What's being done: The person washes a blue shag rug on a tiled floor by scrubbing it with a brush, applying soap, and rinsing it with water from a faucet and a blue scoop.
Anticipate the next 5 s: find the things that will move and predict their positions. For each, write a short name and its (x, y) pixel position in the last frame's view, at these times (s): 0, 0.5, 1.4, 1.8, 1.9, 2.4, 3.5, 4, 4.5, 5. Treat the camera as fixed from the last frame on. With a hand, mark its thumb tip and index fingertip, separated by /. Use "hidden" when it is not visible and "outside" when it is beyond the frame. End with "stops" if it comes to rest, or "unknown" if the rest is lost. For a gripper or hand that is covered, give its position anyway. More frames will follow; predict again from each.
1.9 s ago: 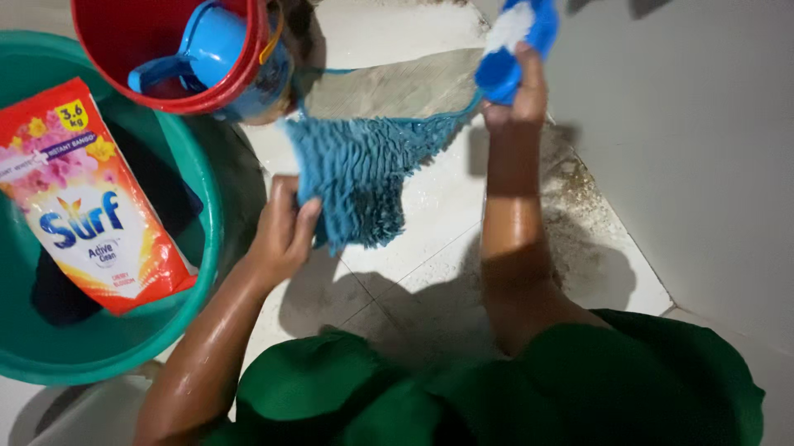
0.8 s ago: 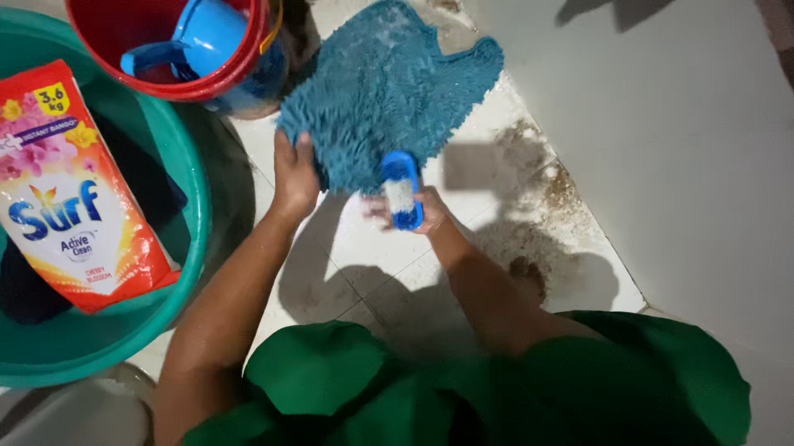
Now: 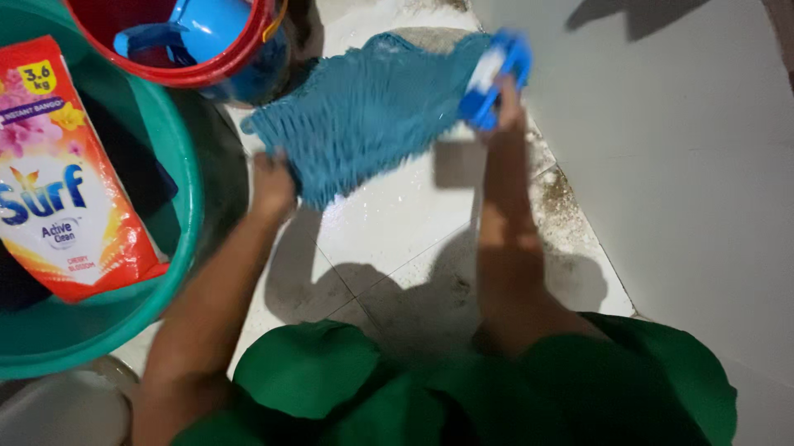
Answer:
blue shag rug: (366, 114) (385, 118) (382, 131) (385, 130) (387, 132) (388, 135) (379, 136) (384, 147) stops
blue scrub brush: (495, 79) (340, 199) (444, 112) (424, 133) (464, 116) (448, 105) (403, 121) (436, 96) (420, 102) (365, 138)
left hand: (281, 147)/(276, 149) (331, 218)/(319, 201) (334, 227)/(319, 213) (335, 228)/(323, 215) (336, 229)/(323, 215) (340, 238)/(328, 222) (334, 211)/(324, 202) (330, 234)/(318, 225) stops
right hand: (494, 84)/(482, 90) (351, 210)/(351, 190) (401, 146)/(418, 123) (411, 158)/(410, 152) (430, 144)/(433, 138) (425, 136)/(428, 123) (393, 151)/(394, 133) (416, 130)/(417, 107) (405, 140)/(401, 127) (382, 157)/(375, 136)

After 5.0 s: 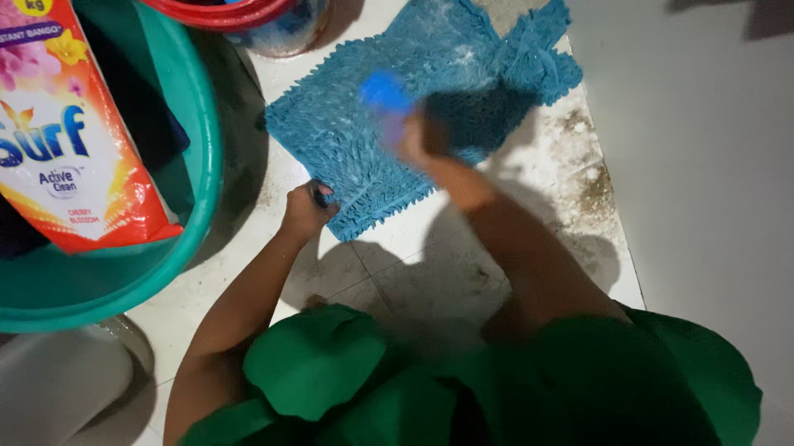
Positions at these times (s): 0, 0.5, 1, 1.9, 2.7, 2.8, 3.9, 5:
blue shag rug: (407, 118) (411, 114) (410, 121) (421, 117) (417, 131) (415, 132) (421, 128) (420, 125)
blue scrub brush: (386, 99) (356, 139) (476, 80) (328, 173) (400, 64) (427, 47) (431, 32) (440, 37)
left hand: (339, 207)/(329, 195) (339, 208)/(330, 196) (346, 184)/(333, 168) (338, 215)/(321, 211) (332, 213)/(322, 202) (330, 214)/(325, 199) (326, 213)/(326, 207) (326, 215)/(324, 201)
right hand: (402, 123)/(397, 98) (367, 174)/(358, 143) (471, 83)/(481, 62) (355, 183)/(355, 157) (400, 109)/(394, 83) (414, 82)/(413, 57) (415, 60)/(423, 35) (433, 64)/(450, 37)

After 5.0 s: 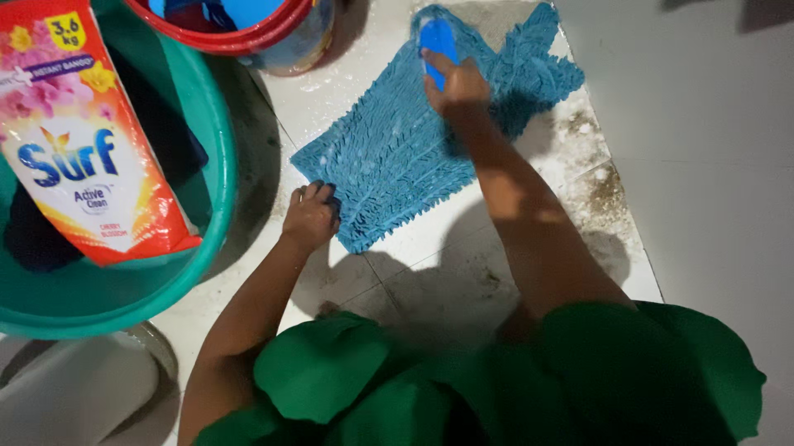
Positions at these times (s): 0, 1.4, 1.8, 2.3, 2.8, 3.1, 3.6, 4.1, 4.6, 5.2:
blue shag rug: (422, 134) (449, 130) (466, 128) (519, 106) (474, 86) (467, 167) stops
blue scrub brush: (437, 50) (535, 112) (487, 140) (634, 41) (577, 69) (552, 84) (579, 102) stops
blue plastic water scoop: (238, 12) (238, 12) (238, 12) (238, 12) (238, 12) (238, 12) (238, 12) (349, 23) (395, 24) (363, 8)
left hand: (333, 224)/(332, 211) (388, 112)/(379, 84) (419, 108)/(400, 98) outside/(400, 2) (353, 131)/(353, 130) (372, 158)/(372, 163) (258, 17)/(243, 22) (370, 101)/(342, 86) (386, 117)/(354, 86) (344, 69)/(314, 60)
right hand: (432, 75)/(448, 48) (511, 113)/(542, 111) (465, 143)/(486, 133) (614, 64)/(609, 55) (567, 92)/(567, 77) (530, 106)/(554, 104) (454, 46)/(468, 28) (362, 17)/(371, 59) (431, 51)/(428, 30) (407, 83)/(400, 79)

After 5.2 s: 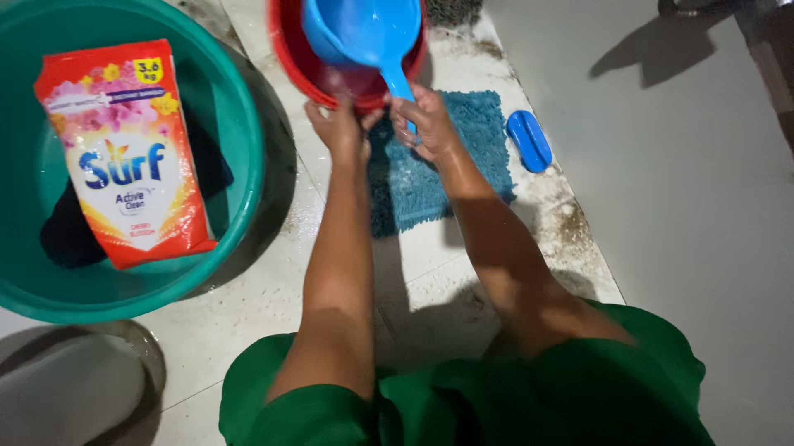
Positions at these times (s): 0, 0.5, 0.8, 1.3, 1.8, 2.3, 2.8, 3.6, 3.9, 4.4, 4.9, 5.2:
blue shag rug: (437, 164) (437, 164) (437, 164) (437, 164) (437, 164) (437, 164) (437, 164) (437, 164) (437, 164) (437, 164) (420, 135) (421, 140)
blue scrub brush: (528, 140) (528, 140) (528, 140) (528, 140) (528, 140) (528, 140) (528, 140) (528, 140) (528, 140) (521, 126) (401, 150) (361, 204)
blue plastic water scoop: (366, 31) (401, 25) (439, 35) (500, 42) (528, 43) (416, 24) (427, 61) (334, 37) (308, 46) stops
left hand: (349, 95)/(328, 89) (386, 109)/(392, 105) (444, 131)/(450, 135) (462, 100)/(471, 104) (458, 86)/(463, 73) (301, 52)/(308, 48) (348, 99)/(285, 87) (332, 69)/(280, 61) (319, 64)/(280, 59) (433, 193)/(436, 177) (377, 223)/(369, 210) (363, 233)/(355, 223)
right hand: (395, 97)/(390, 97) (392, 77)/(389, 57) (416, 84)/(416, 69) (464, 64)/(473, 51) (474, 62)/(471, 55) (398, 74)/(405, 57) (390, 126)/(393, 119) (361, 79)/(363, 57) (424, 83)/(426, 71) (503, 147)/(547, 119) (397, 175)/(391, 144) (364, 223)/(366, 209)

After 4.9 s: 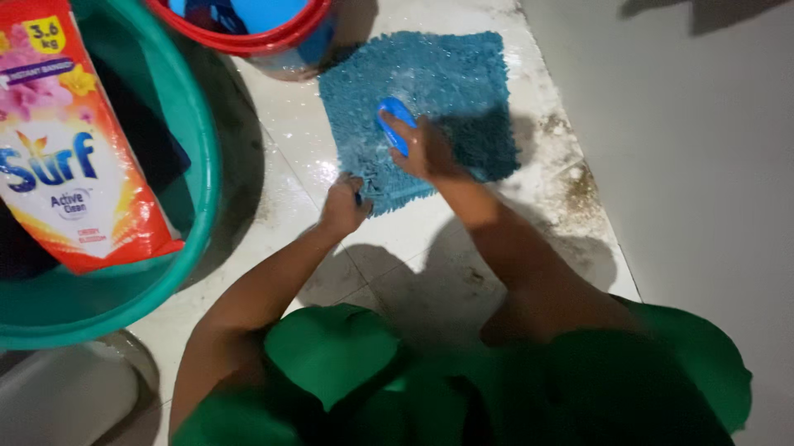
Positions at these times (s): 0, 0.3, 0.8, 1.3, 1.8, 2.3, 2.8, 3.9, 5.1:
blue shag rug: (422, 118) (421, 116) (418, 117) (423, 122) (422, 121) (422, 118) (418, 121) (412, 134) (418, 140)
blue scrub brush: (396, 125) (352, 186) (350, 181) (352, 190) (349, 162) (348, 156) (341, 178) (361, 157) (403, 92)
left hand: (370, 202)/(360, 187) (355, 211)/(345, 199) (353, 197)/(350, 196) (352, 211)/(343, 208) (353, 214)/(344, 209) (354, 216)/(342, 210) (353, 223)/(338, 213) (352, 214)/(354, 207) (358, 225)/(364, 218)
right hand: (391, 148)/(382, 111) (355, 204)/(357, 187) (367, 172)/(364, 150) (391, 168)/(384, 153) (364, 174)/(366, 155) (367, 185)/(365, 167) (361, 189)/(362, 166) (374, 159)/(373, 143) (404, 120)/(395, 101)

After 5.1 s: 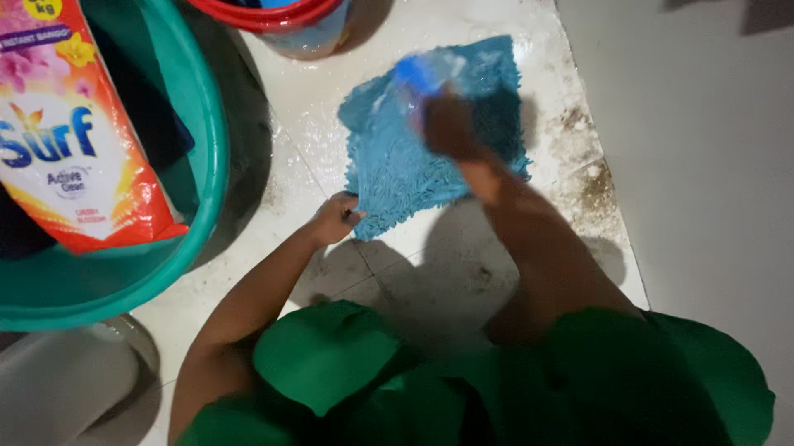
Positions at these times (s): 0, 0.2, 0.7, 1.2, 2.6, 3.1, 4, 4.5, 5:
blue shag rug: (432, 134) (432, 137) (431, 141) (433, 139) (440, 137) (437, 141) (430, 131) (452, 68) (404, 87)
blue scrub brush: (417, 82) (418, 74) (444, 60) (403, 81) (363, 140) (366, 145) (509, 89) (560, 61) (536, 77)
left hand: (363, 216)/(369, 209) (364, 208)/(363, 202) (371, 199)/(366, 196) (357, 196)/(359, 193) (357, 194)/(360, 192) (353, 195)/(357, 191) (376, 163)/(369, 163) outside (325, 147)/(316, 141)
right hand: (415, 110)/(406, 90) (412, 111)/(404, 86) (434, 46)/(439, 29) (398, 93)/(410, 76) (363, 155)/(354, 138) (367, 163)/(359, 146) (491, 97)/(509, 84) (544, 68)/(559, 65) (534, 85)/(544, 79)

